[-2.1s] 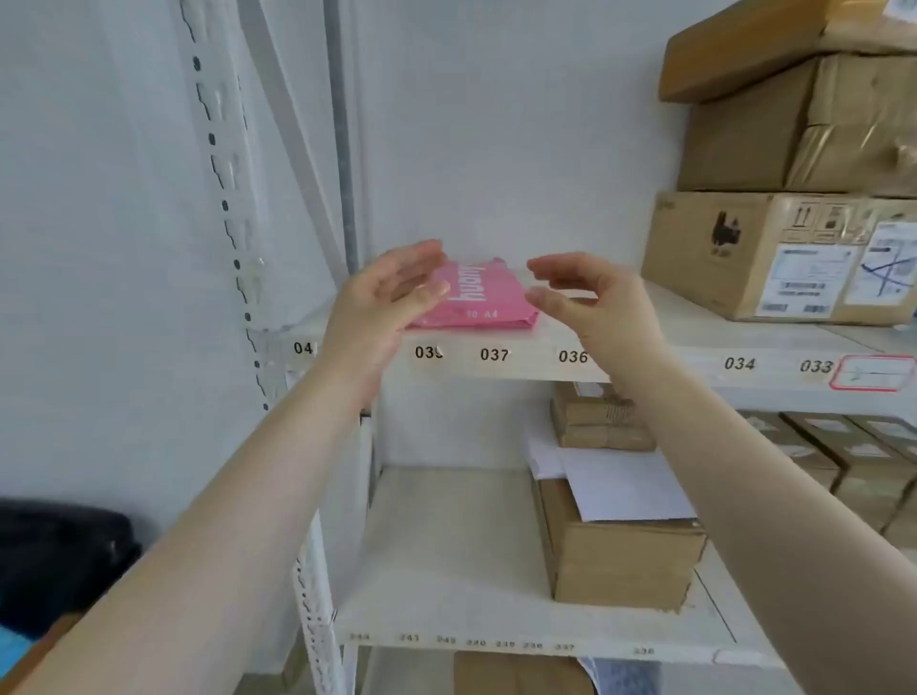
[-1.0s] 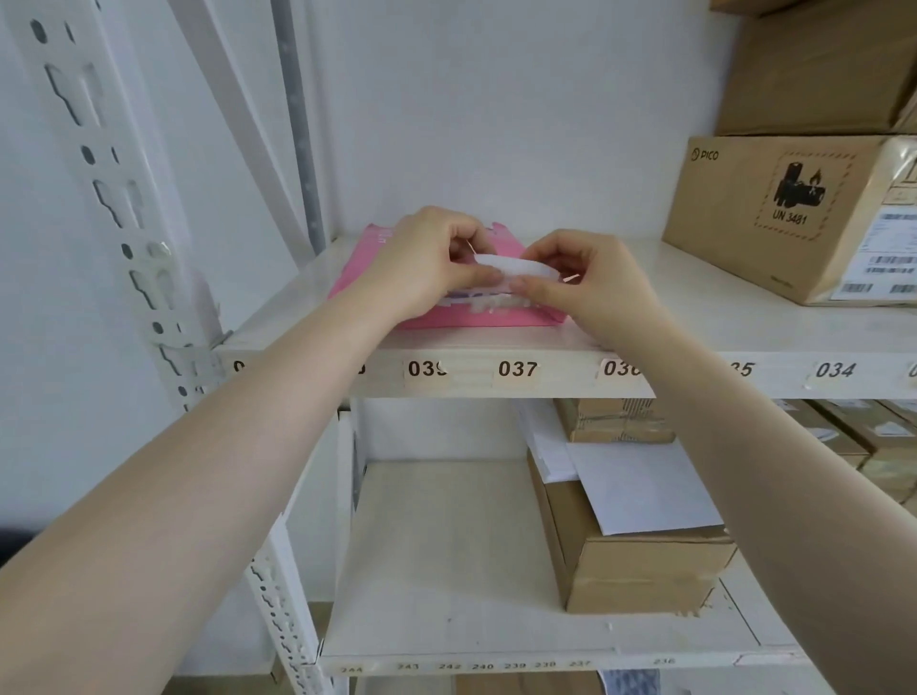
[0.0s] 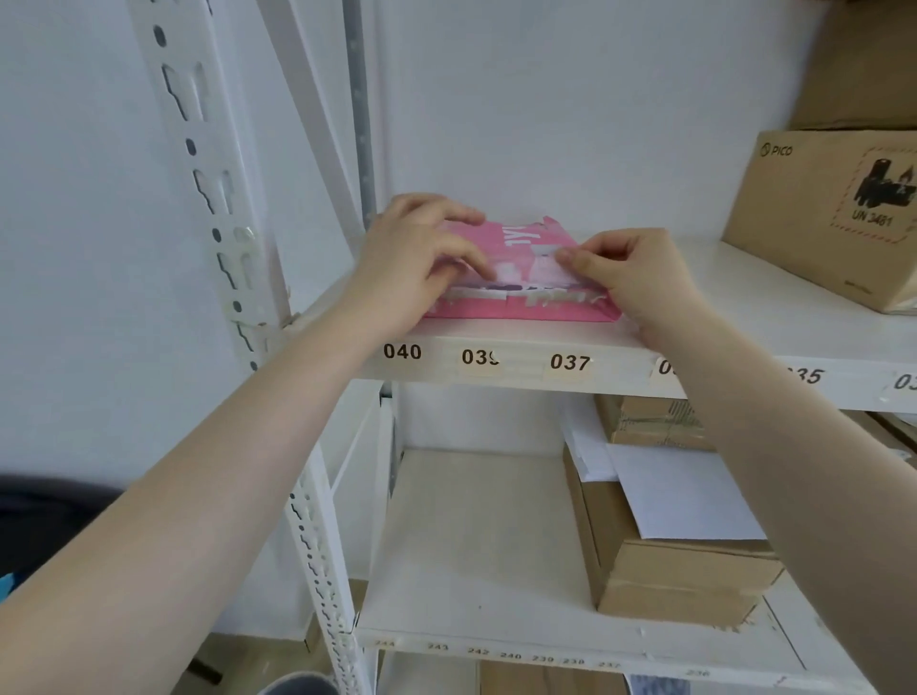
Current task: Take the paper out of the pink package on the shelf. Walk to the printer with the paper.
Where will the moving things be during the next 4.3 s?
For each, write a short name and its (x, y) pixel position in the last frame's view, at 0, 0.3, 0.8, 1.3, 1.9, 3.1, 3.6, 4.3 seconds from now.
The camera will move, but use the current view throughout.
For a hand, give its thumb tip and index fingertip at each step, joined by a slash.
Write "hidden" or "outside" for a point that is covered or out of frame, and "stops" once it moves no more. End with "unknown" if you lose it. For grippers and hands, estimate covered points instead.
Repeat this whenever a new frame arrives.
white paper sheets: hidden hidden (522, 304) (522, 304) (537, 309) (490, 477) (612, 620) hidden
left hand: (465, 265)/(492, 272) (521, 289)/(516, 290) (511, 298)/(528, 274) (518, 292)/(504, 292) (510, 291)/(494, 300) (413, 462)/(428, 481) (534, 619)/(545, 620) outside
right hand: (554, 251)/(563, 268) (537, 292)/(545, 273) (534, 308)/(542, 254) (536, 309)/(544, 257) (562, 283)/(591, 226) (578, 472)/(559, 475) (703, 670)/(678, 666) unknown

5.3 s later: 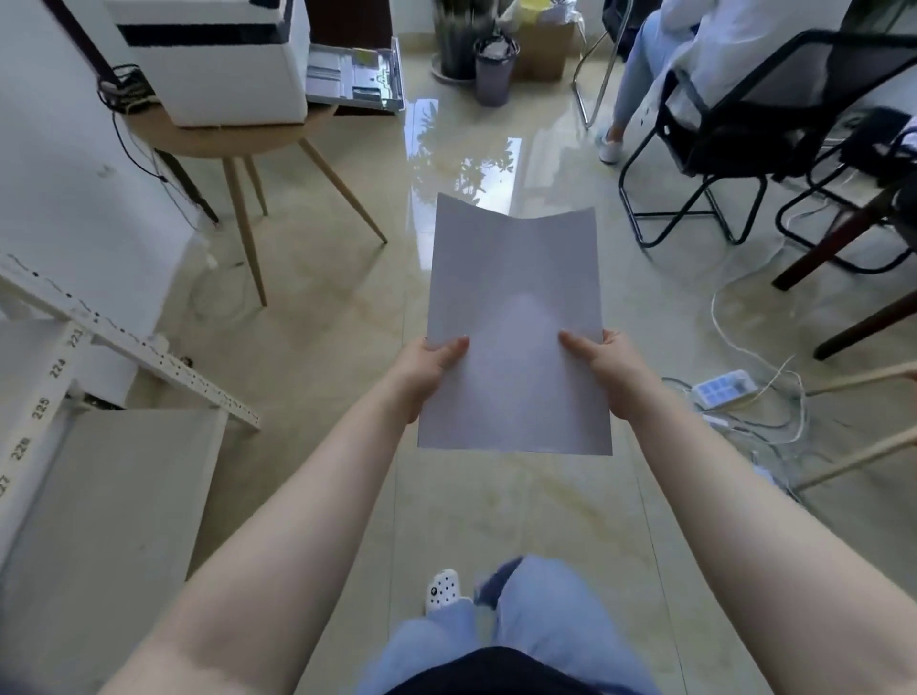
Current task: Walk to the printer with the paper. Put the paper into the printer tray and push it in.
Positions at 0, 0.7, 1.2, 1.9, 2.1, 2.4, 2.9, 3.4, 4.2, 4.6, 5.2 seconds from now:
white paper sheets: (516, 332) (544, 114) (535, 31) outside outside outside outside (377, 32) (347, 60) stops
left hand: (468, 341)/(472, 344) (513, 117)/(511, 131) (512, 23)/(511, 40) outside outside outside outside (378, 26)/(380, 55) (360, 63)/(360, 84) (364, 76)/(365, 89) (363, 77)/(366, 79)
right hand: (558, 333)/(555, 336) (570, 112)/(571, 114) (557, 29)/(555, 40) outside outside outside outside (384, 18)/(385, 30) (354, 47)/(355, 54) (353, 52)/(355, 51) (363, 55)/(365, 50)

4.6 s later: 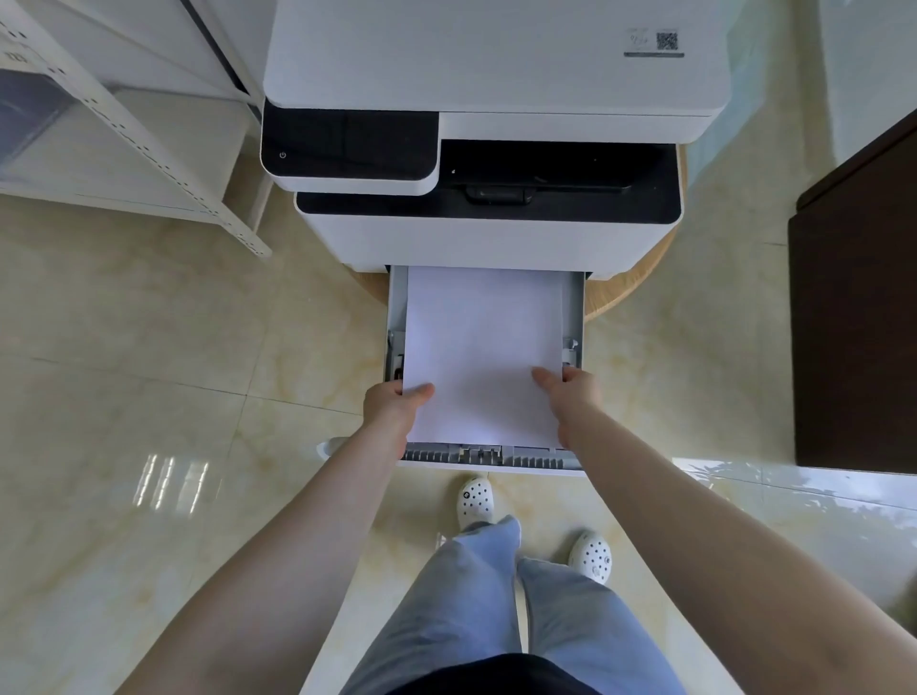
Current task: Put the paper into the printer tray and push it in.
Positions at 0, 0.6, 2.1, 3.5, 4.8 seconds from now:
left hand: (433, 386)/(428, 388) (431, 384)/(430, 390) (464, 432)/(374, 353) (441, 365)/(404, 324) (396, 381)/(389, 378)
right hand: (533, 369)/(534, 374) (527, 391)/(537, 397) (494, 432)/(597, 371) (519, 355)/(560, 321) (568, 387)/(572, 382)

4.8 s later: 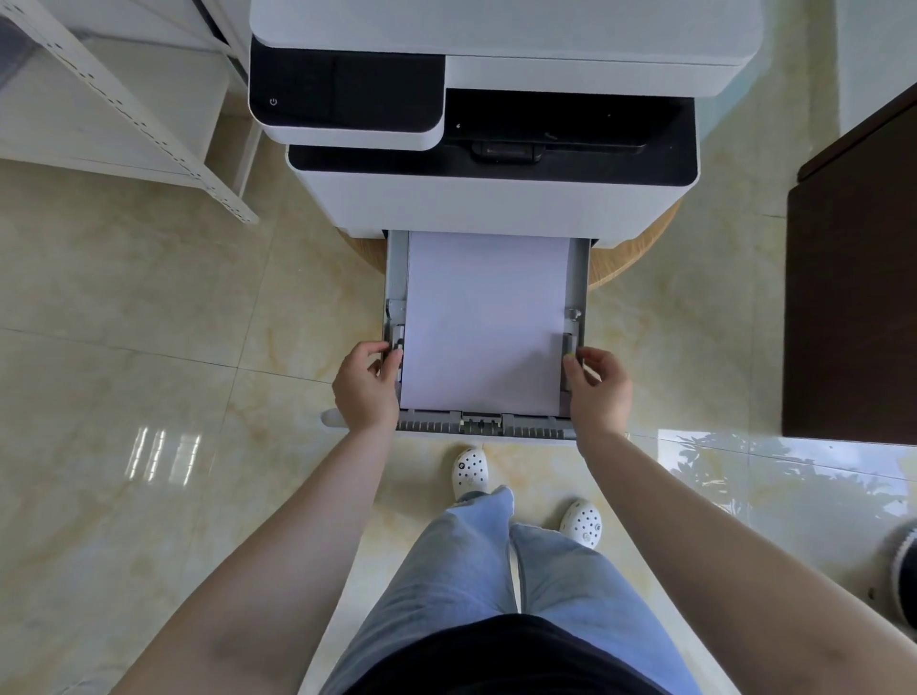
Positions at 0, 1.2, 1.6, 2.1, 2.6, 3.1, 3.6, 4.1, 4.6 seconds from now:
gray printer paper tray: (484, 338) (484, 338) (484, 338) (484, 338) (484, 338) (484, 338) (484, 338) (484, 337) (485, 314)
left hand: (395, 351)/(389, 348) (397, 350)/(393, 348) (399, 349)/(394, 346) (398, 352)/(394, 348) (400, 354)/(395, 349) (392, 372)/(364, 369) (454, 448)/(432, 438) (452, 439)/(443, 434) (453, 395)/(443, 395)
right hand: (571, 357)/(575, 353) (568, 367)/(566, 375) (567, 366)/(566, 372) (567, 364)/(568, 369) (566, 367)/(569, 370) (544, 402)/(543, 411) (534, 448)/(526, 445) (534, 443)/(531, 441) (540, 402)/(539, 399)

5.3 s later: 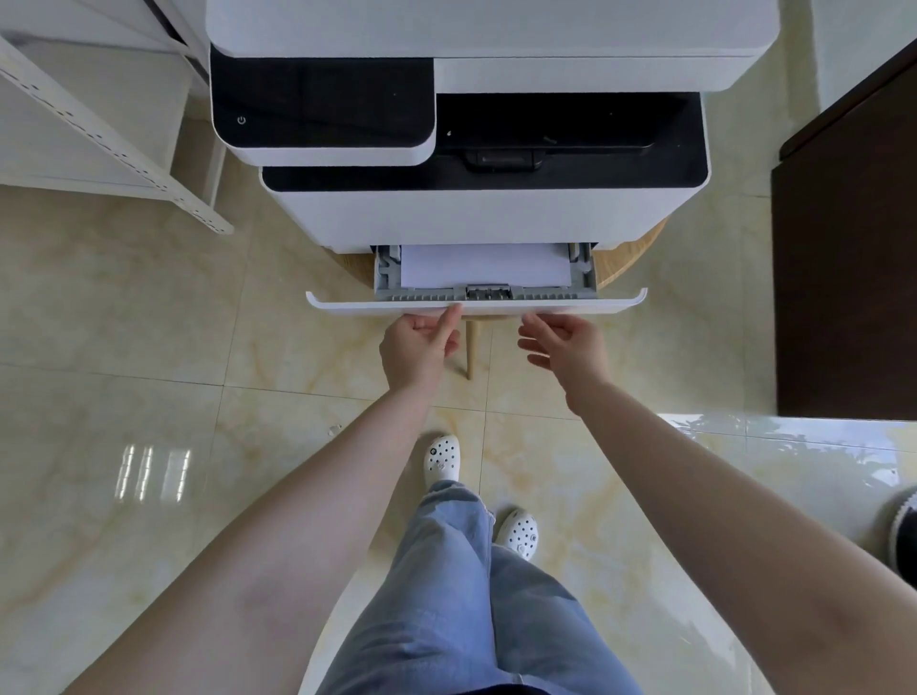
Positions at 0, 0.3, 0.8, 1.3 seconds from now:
gray printer paper tray: (483, 281) (482, 264) (484, 251) (485, 250)
left hand: (459, 301)/(447, 327) (459, 266)/(438, 297) (455, 238)/(438, 276) (456, 236)/(438, 275)
right hand: (526, 315)/(528, 324) (514, 276)/(525, 297) (514, 240)/(522, 269) (513, 236)/(524, 266)

